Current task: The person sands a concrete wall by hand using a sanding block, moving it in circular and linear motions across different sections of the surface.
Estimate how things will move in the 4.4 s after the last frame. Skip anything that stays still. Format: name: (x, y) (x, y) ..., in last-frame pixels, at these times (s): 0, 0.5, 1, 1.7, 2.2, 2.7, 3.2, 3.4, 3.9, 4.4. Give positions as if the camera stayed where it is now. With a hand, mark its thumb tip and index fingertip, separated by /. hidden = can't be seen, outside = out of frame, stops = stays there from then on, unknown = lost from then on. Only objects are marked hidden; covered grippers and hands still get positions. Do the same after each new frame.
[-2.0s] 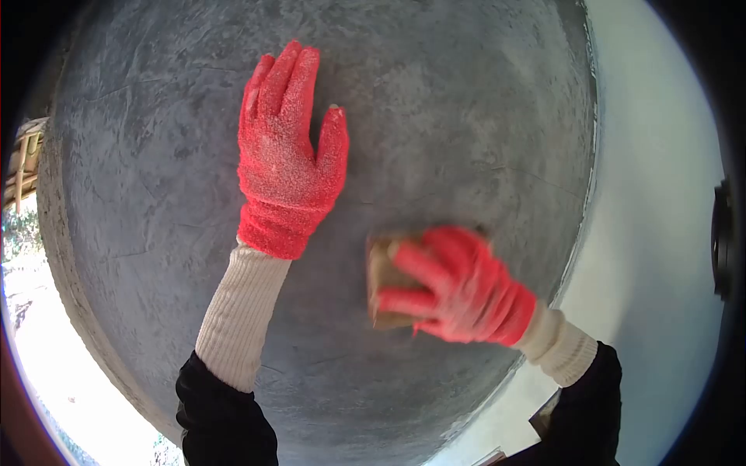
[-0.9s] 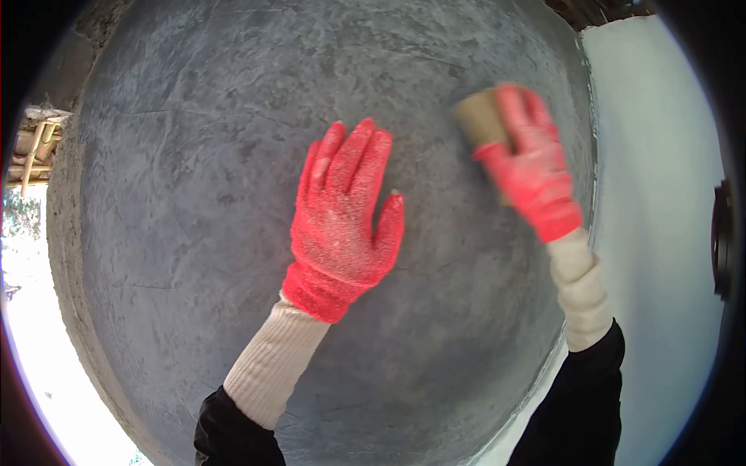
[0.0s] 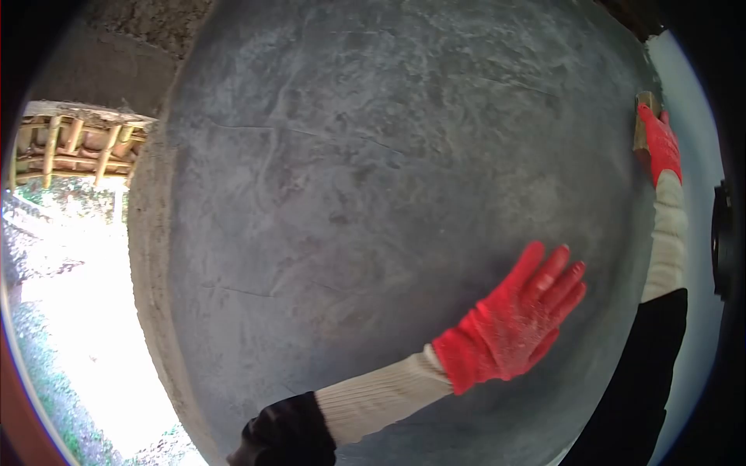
brown sanding block: (646, 122) (597, 75) (370, 267) (367, 117) (338, 135) (304, 249) (320, 367) (316, 331) (284, 329) (271, 314)
left hand: (552, 326)/(576, 276) (549, 323)/(568, 276) (447, 434)/(475, 415) (346, 417)/(291, 393) (350, 417)/(296, 393) (340, 422)/(291, 395) (393, 403)/(334, 370) (377, 356)/(298, 329) (310, 343)/(260, 296) (296, 334)/(248, 287)
right hand: (644, 100)/(663, 107) (574, 60)/(596, 37) (391, 300)/(348, 251) (383, 153)/(384, 82) (353, 159)/(327, 100) (323, 287)/(283, 229) (349, 388)/(319, 358) (378, 389)/(354, 358) (436, 425)/(444, 395) (430, 439)/(427, 419)

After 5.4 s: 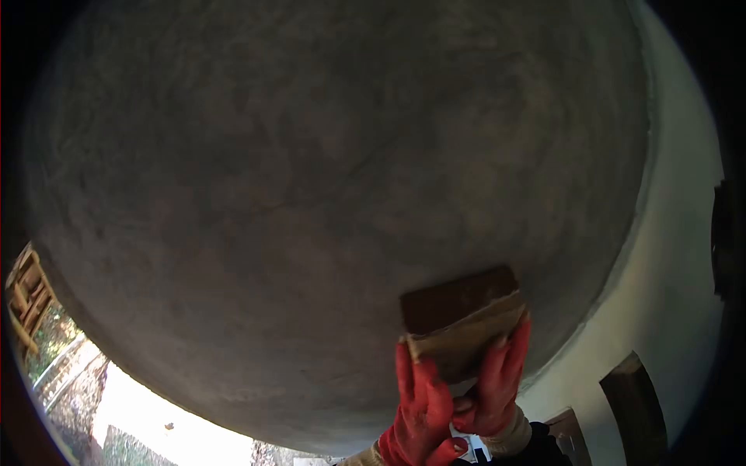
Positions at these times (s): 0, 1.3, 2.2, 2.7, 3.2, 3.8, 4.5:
brown sanding block: (463, 323) (614, 408) (615, 243) (590, 302) (630, 180) hidden hidden
left hand: (457, 441)/(430, 367) (514, 328)/(543, 265) (541, 337)/(569, 282) (522, 350)/(566, 314) (508, 340)/(565, 337) (531, 331)/(571, 325) (548, 331)/(581, 323)
right hand: (434, 408)/(500, 330) (576, 292)/(611, 265) (582, 282)/(641, 231) (558, 324)/(615, 295) (616, 202)/(666, 152) unknown

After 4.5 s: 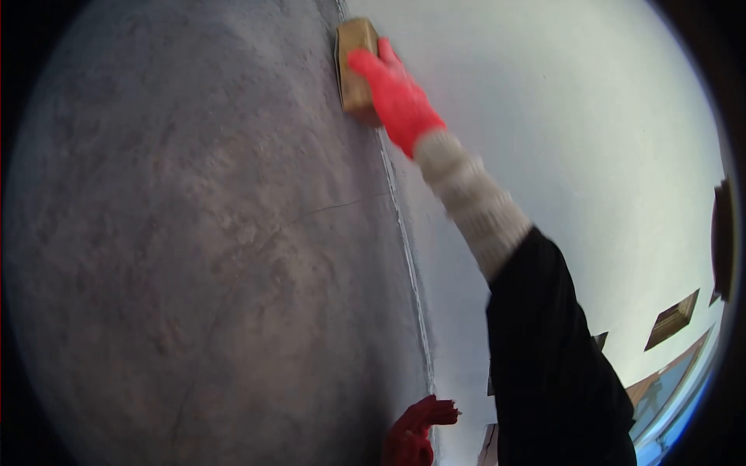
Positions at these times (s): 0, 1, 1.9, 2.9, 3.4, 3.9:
brown sanding block: (359, 72) (376, 180) (401, 336) (333, 124) (356, 267) (294, 39)
left hand: (411, 428)/(430, 396) outside (403, 451)/(447, 428) (396, 422)/(417, 393) (426, 460)/(458, 426) (423, 445)/(447, 414)
right hand: (352, 55)/(375, 48) (365, 196)/(392, 128) (400, 368)/(420, 281) (312, 175)/(344, 75) (367, 342)/(378, 230) (270, 1)/outside

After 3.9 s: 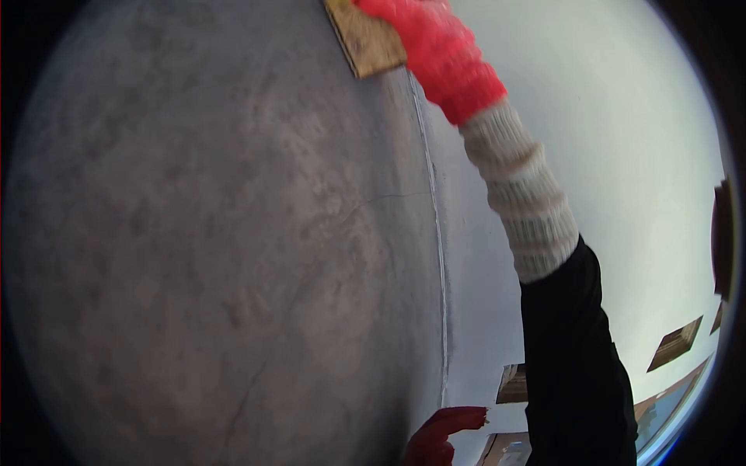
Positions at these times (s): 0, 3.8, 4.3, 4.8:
brown sanding block: (367, 29) (441, 407) (443, 340) (440, 240)
right hand: outside (431, 426)/(457, 382) (437, 368)/(462, 310) (436, 247)/(463, 190)

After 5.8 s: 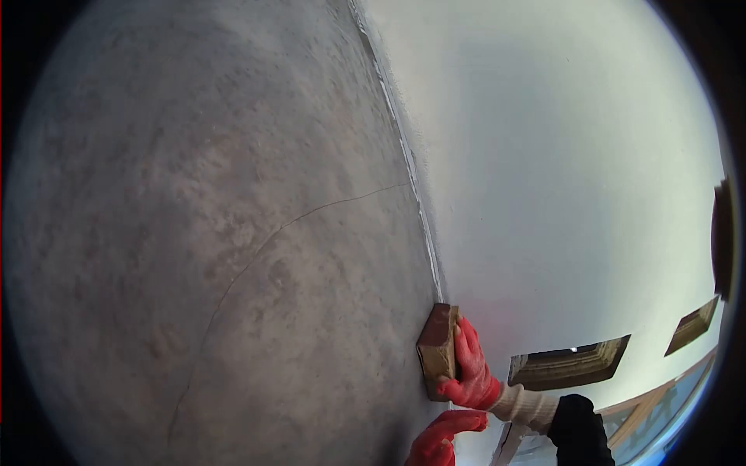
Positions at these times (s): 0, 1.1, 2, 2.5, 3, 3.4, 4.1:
brown sanding block: (439, 351) (362, 103) outside (395, 322) (395, 182) outside outside
left hand: (441, 440)/(473, 419) outside unknown
right hand: (433, 381)/(456, 319) (367, 99)/(385, 41) outside (351, 334)/(406, 210) (371, 162)/(416, 115) outside outside

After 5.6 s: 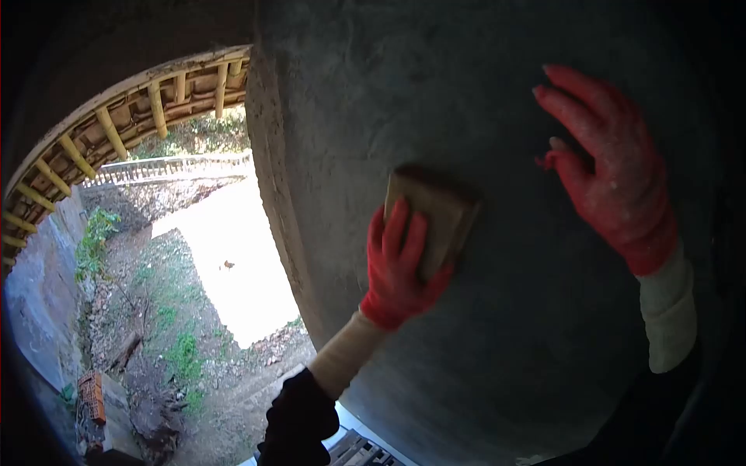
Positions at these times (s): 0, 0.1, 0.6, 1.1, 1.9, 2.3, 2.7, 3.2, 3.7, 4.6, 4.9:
brown sanding block: (429, 224) (401, 113) (409, 225) (399, 246) (314, 106) (324, 247) (301, 146) (293, 125) (304, 199) (303, 138) (336, 238)
left hand: (445, 258)/(421, 207) (432, 143)/(381, 83) (424, 213)/(391, 167) (411, 274)/(385, 232) (341, 128)/(298, 94) (343, 262)/(311, 235) (320, 164)/(284, 132) (308, 139)/(274, 109) (319, 214)/(287, 183) (312, 147)/(275, 125) (354, 264)/(320, 227)
right hand: (583, 135)/(548, 93) (585, 131)/(551, 91) (545, 121)/(516, 69) (583, 148)/(549, 97) (430, 104)/(398, 66) (418, 75)/(415, 53) (409, 92)/(413, 62) (408, 98)/(406, 70) (412, 104)/(407, 78) (403, 177)/(395, 156) (408, 189)/(405, 170)

